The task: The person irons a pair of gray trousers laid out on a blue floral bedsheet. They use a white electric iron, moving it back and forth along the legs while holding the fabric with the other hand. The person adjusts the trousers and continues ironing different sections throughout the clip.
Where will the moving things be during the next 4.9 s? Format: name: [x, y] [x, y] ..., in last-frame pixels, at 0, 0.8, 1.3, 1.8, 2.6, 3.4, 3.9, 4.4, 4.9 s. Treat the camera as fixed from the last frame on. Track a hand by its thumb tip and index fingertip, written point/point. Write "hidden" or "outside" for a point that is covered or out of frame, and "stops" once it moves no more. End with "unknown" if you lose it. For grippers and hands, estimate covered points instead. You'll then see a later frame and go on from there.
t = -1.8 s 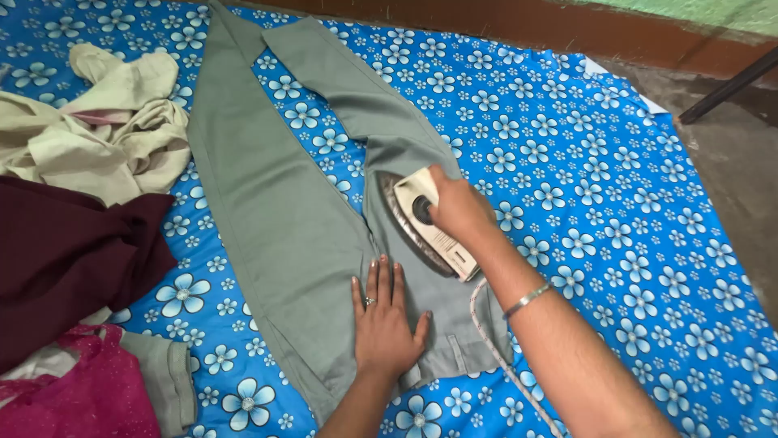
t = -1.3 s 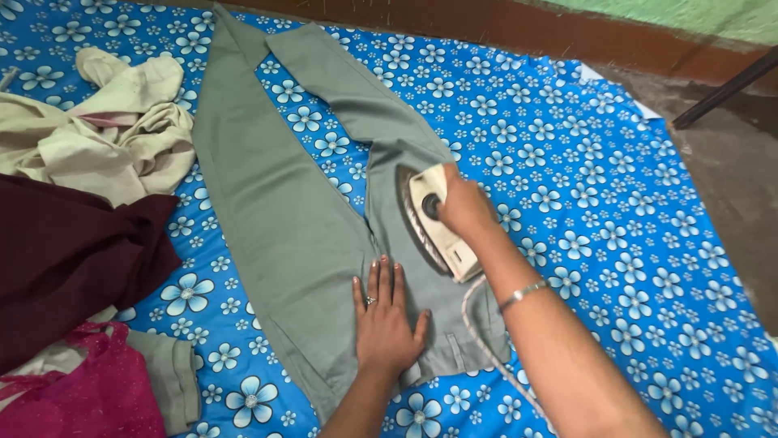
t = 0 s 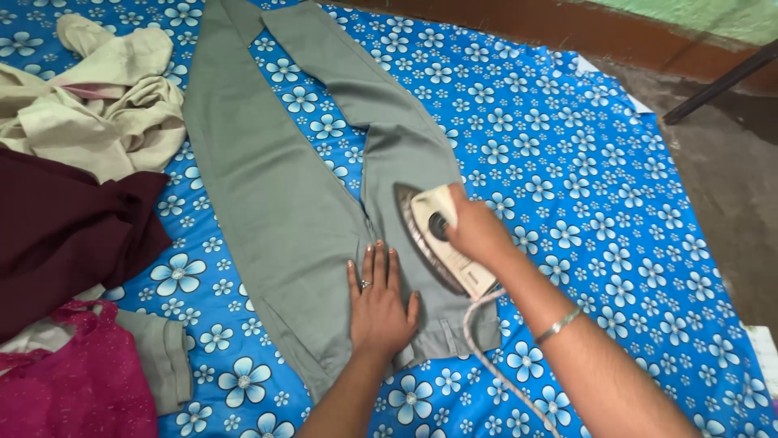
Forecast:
white electric iron: [444, 240] [430, 202] [437, 258] [452, 211] [494, 263] [485, 248] [471, 254] [446, 267] [433, 249]
gray trousers: [344, 217] [344, 217] [344, 217] [344, 217] [344, 217] [341, 225] [337, 269] [340, 271] [335, 250]
left hand: [416, 293]/[388, 249] [417, 293]/[387, 249] [414, 293]/[386, 248] [414, 291]/[387, 248] [443, 368]/[431, 287] [424, 347]/[422, 335] [425, 434]/[438, 405] [410, 306]/[408, 287] [387, 303]/[372, 247]
right hand: [451, 227]/[453, 195] [438, 186]/[442, 147] [450, 247]/[450, 215] [463, 195]/[471, 164] [505, 253]/[509, 212] [502, 238]/[501, 202] [487, 245]/[485, 212] [461, 256]/[450, 222] [445, 238]/[438, 206]

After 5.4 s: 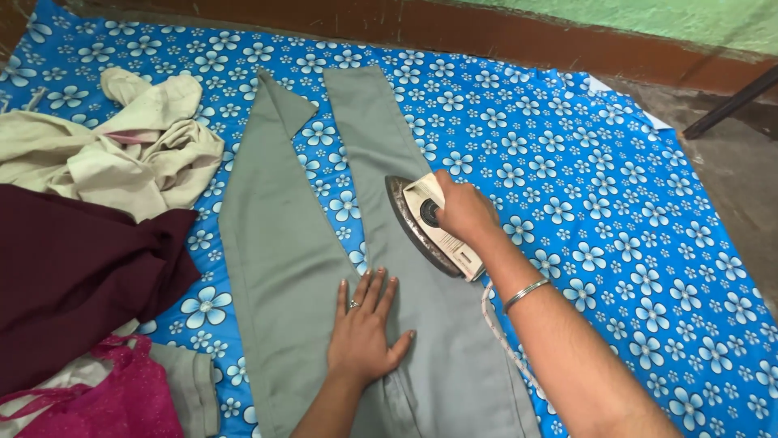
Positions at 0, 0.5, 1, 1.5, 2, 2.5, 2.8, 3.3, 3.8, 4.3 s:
white electric iron: [434, 226] [423, 259] [424, 213] [412, 248] [428, 209] [431, 256] [442, 229] [436, 251] [442, 228] [438, 245]
right hand: [443, 213]/[442, 180] [434, 246]/[420, 215] [434, 199]/[433, 168] [425, 235]/[410, 205] [438, 195]/[441, 166] [445, 245]/[432, 213] [455, 215]/[456, 184] [445, 243]/[444, 206] [454, 216]/[456, 177] [444, 231]/[447, 198]

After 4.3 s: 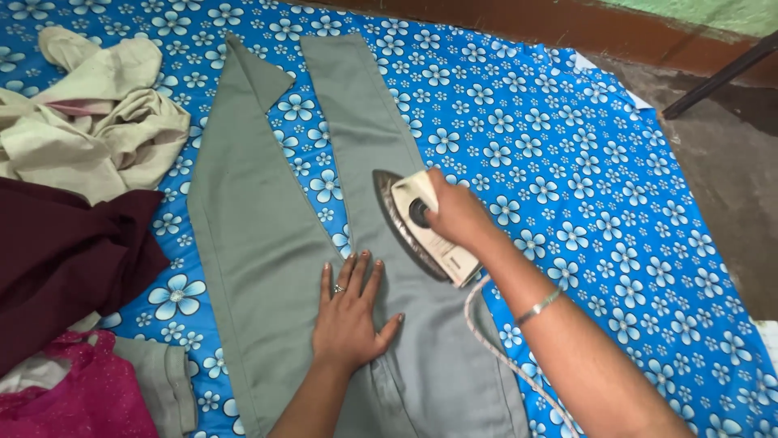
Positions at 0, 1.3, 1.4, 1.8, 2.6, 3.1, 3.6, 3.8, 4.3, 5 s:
white electric iron: [424, 227] [404, 241] [404, 234] [413, 196] [409, 223] [410, 217] [393, 213] [391, 191] [428, 242] [387, 210]
right hand: [430, 213]/[434, 179] [417, 229]/[408, 193] [418, 223]/[412, 189] [422, 183]/[423, 143] [420, 209]/[416, 171] [415, 204]/[414, 164] [403, 198]/[401, 162] [400, 177]/[398, 146] [438, 231]/[423, 203] [401, 196]/[387, 163]

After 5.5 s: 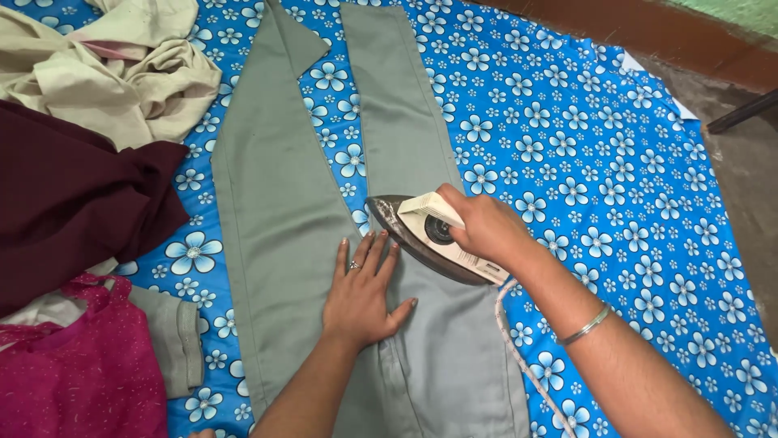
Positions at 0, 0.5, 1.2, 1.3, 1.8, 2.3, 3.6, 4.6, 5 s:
white electric iron: [438, 238] [455, 180] [459, 195] [459, 183] [435, 202] [427, 195] [423, 217] stops
right hand: [454, 228]/[440, 196] [468, 168]/[468, 133] [470, 184]/[478, 146] [467, 171]/[478, 136] [442, 189]/[445, 154] [438, 182]/[443, 146] [436, 203]/[439, 169] stops

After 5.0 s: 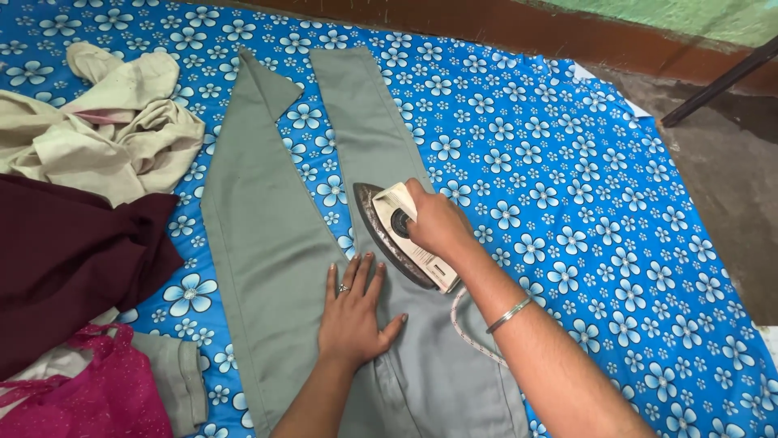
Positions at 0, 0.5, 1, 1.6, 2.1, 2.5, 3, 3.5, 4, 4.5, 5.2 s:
white electric iron: [404, 236] [404, 243] [405, 246] [427, 212] [429, 242] [444, 198] [418, 244] [413, 195] [400, 241] [409, 194] [422, 251]
right hand: [414, 223]/[412, 193] [418, 231]/[413, 201] [419, 233]/[414, 204] [434, 200]/[438, 168] [442, 230]/[431, 193] [453, 187]/[456, 148] [430, 232]/[425, 198] [420, 182]/[425, 148] [409, 228]/[398, 196] [416, 179]/[419, 142] [432, 240]/[428, 211]

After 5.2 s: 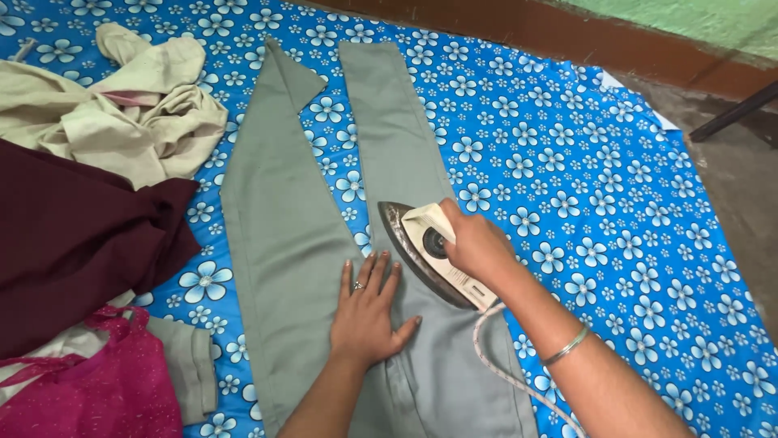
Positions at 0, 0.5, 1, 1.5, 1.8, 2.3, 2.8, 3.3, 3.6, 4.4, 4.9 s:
white electric iron: [438, 254] [456, 202] [430, 241] [430, 198] [425, 218] [423, 217] [435, 216] [428, 240] [428, 240] [377, 244] [320, 252]
left hand: [417, 318]/[395, 261] [416, 320]/[395, 262] [416, 320]/[394, 263] [415, 320]/[395, 263] [415, 320]/[395, 263] [415, 321]/[394, 263] [416, 321]/[394, 263] [418, 318]/[394, 262] [407, 304]/[387, 262] [281, 257]/[256, 219] [264, 255]/[248, 222]
right hand: [449, 243]/[447, 213] [468, 189]/[475, 152] [442, 230]/[439, 196] [441, 185]/[444, 151] [430, 204]/[431, 172] [434, 201]/[433, 172] [440, 204]/[448, 165] [438, 227]/[442, 191] [431, 228]/[438, 196] [374, 231]/[382, 194] [325, 231]/[331, 211]

